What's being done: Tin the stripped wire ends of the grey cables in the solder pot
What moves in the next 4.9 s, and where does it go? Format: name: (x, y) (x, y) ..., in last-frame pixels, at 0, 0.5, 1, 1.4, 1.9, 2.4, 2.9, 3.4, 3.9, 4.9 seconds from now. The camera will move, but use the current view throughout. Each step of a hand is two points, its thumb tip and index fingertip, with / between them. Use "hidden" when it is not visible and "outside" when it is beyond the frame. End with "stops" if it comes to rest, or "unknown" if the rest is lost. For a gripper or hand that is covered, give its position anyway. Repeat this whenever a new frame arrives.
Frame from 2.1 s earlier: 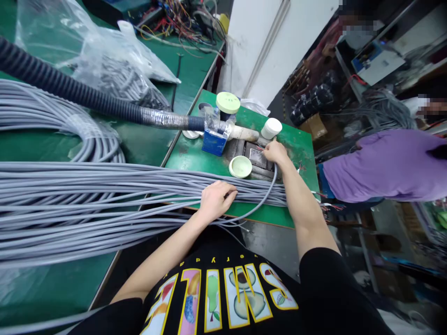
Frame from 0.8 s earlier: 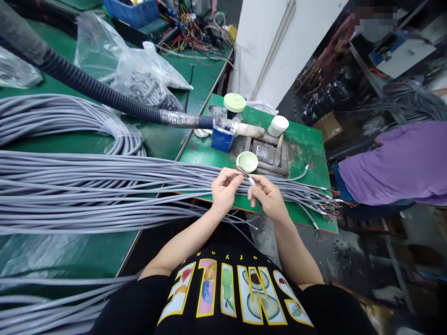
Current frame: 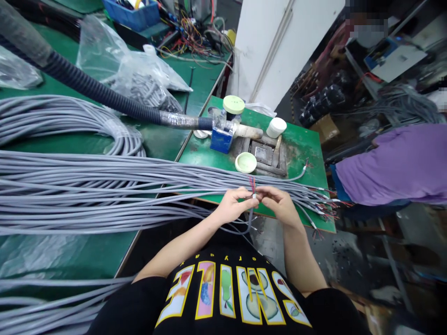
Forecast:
grey cable with stripped wire ends: (251, 215) (250, 224) (248, 221) (248, 219) (242, 208) (292, 187) (281, 180) (272, 183) (272, 183) (281, 167)
left hand: (259, 202)/(259, 206) (260, 214)/(261, 219) (255, 206)/(259, 207) (254, 202)/(257, 204) (240, 185)/(245, 187) (236, 181)/(238, 176) (231, 179)/(233, 177) stops
right hand: (259, 200)/(254, 190) (272, 177)/(273, 184) (256, 185)/(254, 188) (250, 183)/(250, 186) (254, 199)/(244, 194) (279, 167)/(272, 158) (263, 156)/(258, 154) (256, 159)/(251, 157) (257, 159)/(252, 157) (277, 141)/(273, 140)

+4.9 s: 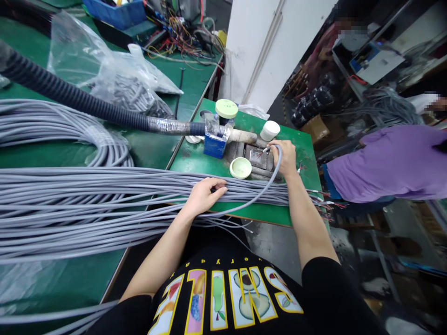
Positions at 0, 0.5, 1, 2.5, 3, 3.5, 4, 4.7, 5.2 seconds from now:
grey cable with stripped wire ends: (276, 172) (281, 171) (261, 233) (254, 236) (253, 237) (267, 234) (251, 244) (251, 228) (257, 229)
left hand: (226, 189)/(227, 184) (226, 187)/(227, 183) (248, 193)/(255, 195) (255, 207)/(249, 220) (254, 207)/(250, 220) (251, 202)/(255, 207) (256, 200)/(257, 193) (265, 202)/(265, 198) (255, 198)/(254, 194)
right hand: (272, 146)/(268, 145) (273, 148)/(269, 146) (257, 218)/(252, 214) (249, 225)/(249, 234) (248, 225)/(250, 236) (261, 227)/(261, 239) (260, 252)/(257, 254) (261, 224)/(254, 223) (274, 220)/(270, 213)

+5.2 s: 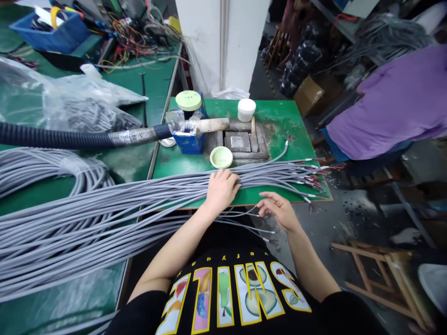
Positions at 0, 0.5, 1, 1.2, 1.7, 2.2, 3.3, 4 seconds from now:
grey cable with stripped wire ends: (292, 188) (269, 172) (273, 186) (281, 204) (255, 200) (254, 209) (251, 205) (242, 216)
left hand: (241, 184)/(240, 181) (233, 182)/(232, 179) (241, 197)/(240, 198) (246, 205)/(244, 208) (252, 206)/(253, 199) (242, 198)/(242, 202) (228, 192)/(231, 197) (227, 202)/(227, 203)
right hand: (264, 201)/(260, 195) (279, 182)/(280, 171) (303, 186)/(306, 169) (309, 195)/(307, 181) (264, 187)/(256, 191) (247, 211)/(241, 217) (245, 206)/(238, 212) (237, 215)/(232, 225)

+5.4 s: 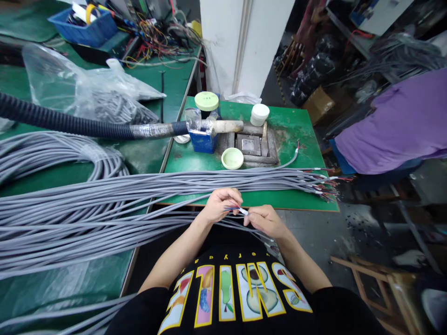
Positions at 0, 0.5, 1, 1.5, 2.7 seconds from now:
grey cable with stripped wire ends: (250, 215) (250, 215) (253, 211) (252, 208) (249, 195)
left hand: (240, 204)/(240, 202) (239, 204)/(239, 205) (245, 199)/(239, 200) (250, 199)/(244, 200) (237, 190)/(235, 197)
right hand: (248, 214)/(246, 226) (248, 214)/(245, 226) (245, 213)/(245, 208) (251, 198)/(245, 195) (244, 192)/(246, 201)

